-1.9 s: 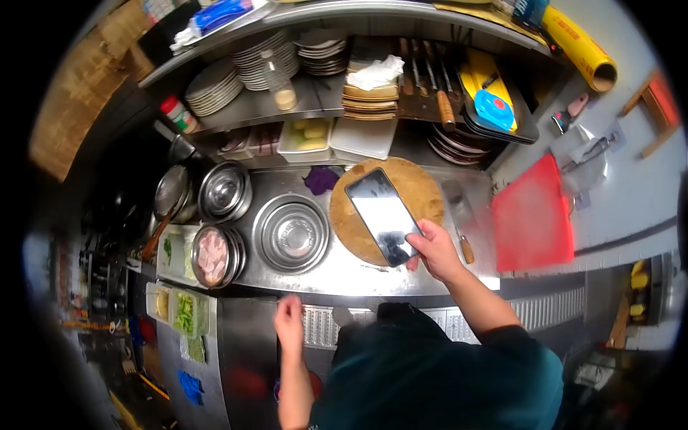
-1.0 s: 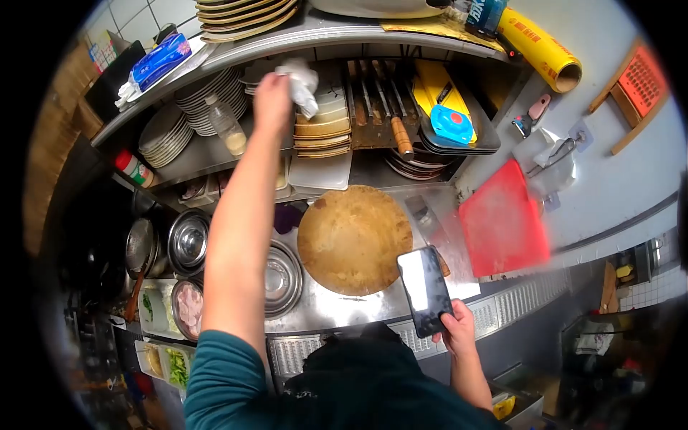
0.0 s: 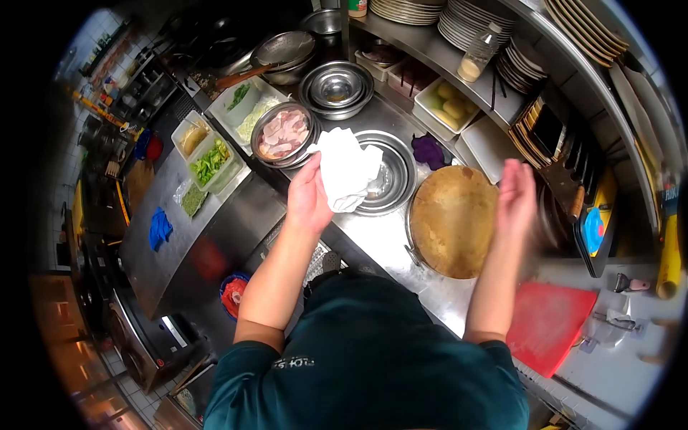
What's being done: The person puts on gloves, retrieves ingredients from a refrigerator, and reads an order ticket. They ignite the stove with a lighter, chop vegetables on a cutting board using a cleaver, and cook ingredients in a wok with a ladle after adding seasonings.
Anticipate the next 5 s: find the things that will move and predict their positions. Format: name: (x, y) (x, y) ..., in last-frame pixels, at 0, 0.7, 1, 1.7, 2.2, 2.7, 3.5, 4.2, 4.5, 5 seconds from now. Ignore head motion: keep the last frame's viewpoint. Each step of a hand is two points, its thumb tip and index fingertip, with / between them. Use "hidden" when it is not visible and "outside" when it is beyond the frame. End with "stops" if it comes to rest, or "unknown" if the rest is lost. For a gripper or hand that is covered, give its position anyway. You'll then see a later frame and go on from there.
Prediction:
white latex glove: (346, 169) (325, 239) (271, 279) (230, 402) outside outside (209, 428) (203, 420) (196, 426) outside
left hand: (317, 154)/(342, 142) (295, 246)/(285, 237) (274, 292)/(271, 289) (230, 410)/(232, 411) outside outside outside (211, 425)/(208, 425) outside outside
right hand: (526, 169)/(520, 163) (325, 242)/(328, 238) (280, 286)/(270, 272) (215, 394)/(207, 385) outside outside (186, 393)/(196, 392) (192, 421)/(192, 423) outside outside

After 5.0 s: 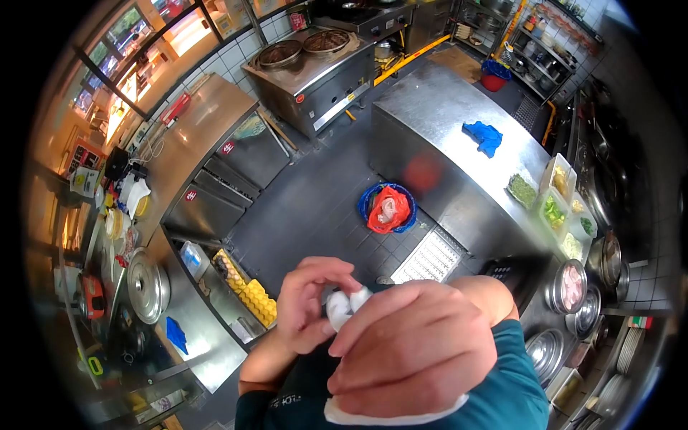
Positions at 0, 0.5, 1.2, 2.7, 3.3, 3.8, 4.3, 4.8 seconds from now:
white latex glove: (346, 309) (354, 342) (420, 333) outside (183, 346) (163, 336) (166, 346) (196, 352)
left hand: (340, 323)/(329, 265) (325, 296)/(323, 274) (349, 295)/(348, 284) (240, 377)/(239, 373) (214, 387)/(214, 383) (132, 354)/(128, 353) (147, 352)/(144, 352) (222, 377)/(219, 379)
right hand: (383, 388)/(359, 393) outside (554, 395)/(544, 388) outside (142, 375)/(139, 369) (142, 356)/(137, 352) (156, 320)/(146, 314) (214, 306)/(226, 305)

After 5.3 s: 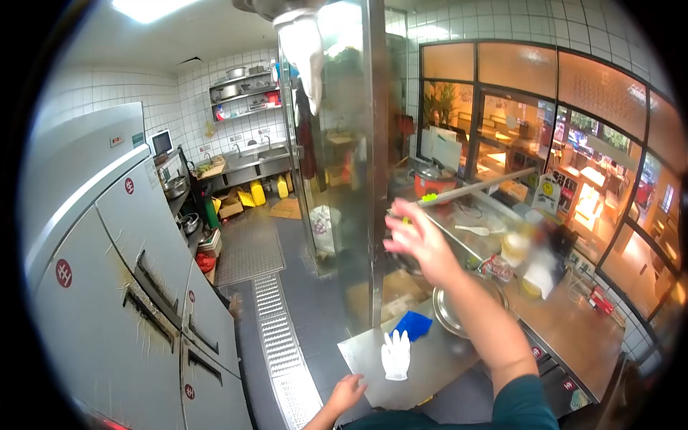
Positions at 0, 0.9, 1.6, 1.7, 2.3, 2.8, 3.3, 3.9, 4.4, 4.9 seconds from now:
white latex glove: (396, 356) (396, 356) (396, 356) (396, 356) (396, 356) (473, 358) (424, 320) (434, 319) stops
white fabric glove: (304, 56) (262, 150) (349, 324) (345, 324) (369, 357) (372, 393) (396, 378) (394, 373) (425, 362) (421, 359)
left hand: (366, 386)/(362, 377) (317, 398)/(316, 397) (338, 321)/(341, 326) (345, 325)/(345, 330) (363, 352)/(361, 356) (365, 386)/(363, 389) (385, 379)/(384, 382) (392, 372)/(390, 374) (412, 380)/(410, 380) (417, 382)/(419, 381)
right hand: (396, 235)/(398, 204) (258, 131)/(249, 125) (358, 334)/(356, 308) (367, 337)/(365, 310) (384, 357)/(383, 356) (468, 364)/(471, 360) (423, 335)/(424, 328) (405, 365)/(397, 374) (436, 365)/(429, 358) (421, 352)/(416, 344)

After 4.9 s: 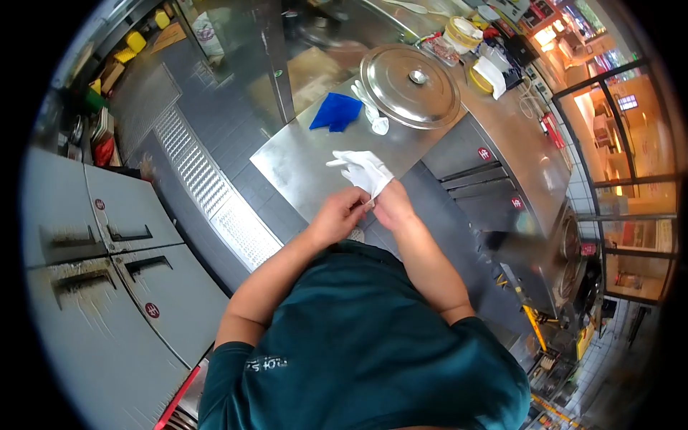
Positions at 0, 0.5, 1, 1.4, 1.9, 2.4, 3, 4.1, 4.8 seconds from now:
white latex glove: (373, 112) (373, 112) (373, 112) (373, 112) (407, 111) (393, 158) (220, 254) (195, 278) (226, 284)
white fabric glove: (364, 172) (366, 172) (403, 180) (473, 210) (465, 220) (379, 194) (308, 214) (281, 240) (294, 241)
left hand: (365, 207)/(368, 204) (383, 223)/(382, 220) (397, 233)/(399, 231) (387, 167)/(383, 167) (376, 128)/(373, 128) (356, 202)/(355, 198) (231, 265)/(233, 247) (220, 302)/(220, 296) (252, 262)/(252, 258)
right hand: (365, 164)/(355, 150) (370, 140)/(341, 137) (425, 152)/(389, 136) (485, 191)/(470, 174) (469, 203)/(454, 193) (361, 187)/(354, 180) (275, 206)/(273, 205) (248, 244)/(235, 226) (261, 250)/(259, 248)

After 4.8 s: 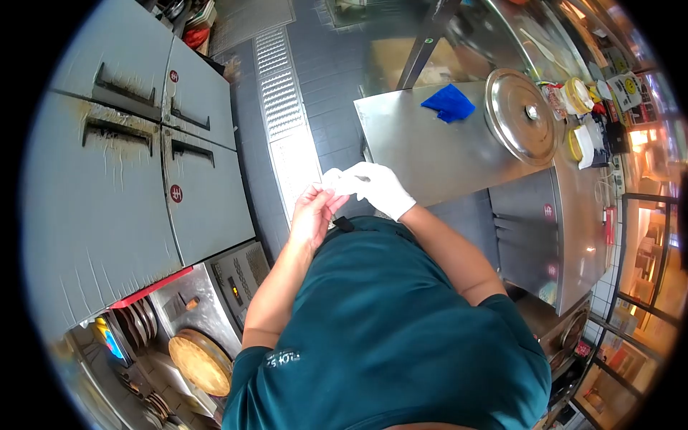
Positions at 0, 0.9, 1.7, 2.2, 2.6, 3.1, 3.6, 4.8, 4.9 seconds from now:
white latex glove: (340, 183) (330, 171) (342, 155) (332, 152) (359, 146) (338, 130) (339, 146) (340, 127) (344, 127)
white fabric glove: (383, 190) (384, 175) (390, 176) (395, 190) (416, 188) (398, 196) (402, 193) (385, 198) (390, 196)
left hand: (329, 189)/(332, 185) (328, 168)/(324, 171) (361, 180)/(360, 178) (377, 187)/(373, 184) (387, 203)/(383, 200) (383, 187)/(385, 176) (371, 192)/(372, 186) (363, 186)/(361, 182) (365, 192)/(364, 189)
right hand: (347, 182)/(344, 179) (355, 153)/(347, 152) (376, 145)/(361, 137) (374, 139)/(347, 129) (385, 135)/(374, 119) (372, 139)/(352, 113) (367, 137)/(348, 118) (345, 128)/(337, 90) (377, 113)/(345, 84)

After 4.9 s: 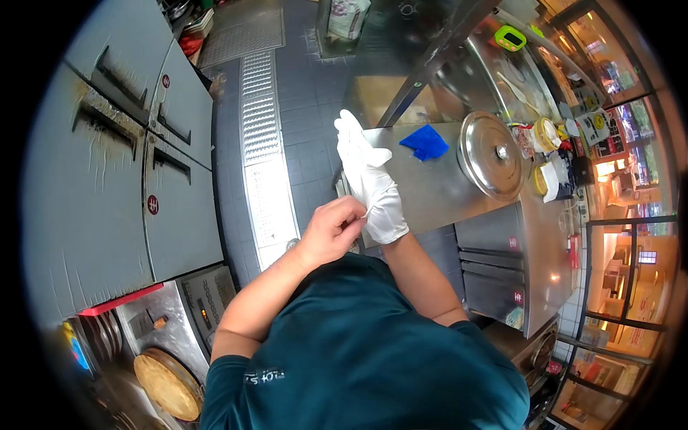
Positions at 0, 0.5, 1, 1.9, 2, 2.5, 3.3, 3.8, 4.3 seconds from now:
white latex glove: (361, 159) (358, 166) (342, 161) (359, 138) (357, 141) (340, 150) (353, 147) (347, 134) (351, 151)
left hand: (361, 220)/(361, 217) (373, 221)/(375, 216) (363, 224)/(362, 222) (349, 189)/(343, 192) (339, 175)/(336, 173) (328, 174)/(330, 164) (334, 173)/(340, 168) (348, 146)/(350, 135) (362, 193)/(373, 186)
right hand: (385, 150)/(356, 120) (332, 147)/(327, 123) (349, 145)/(327, 129) (369, 112)/(352, 100) (351, 107)/(345, 99) (311, 127)/(335, 111) (325, 146)/(342, 113) (312, 146)/(323, 110) (317, 163)/(332, 115)

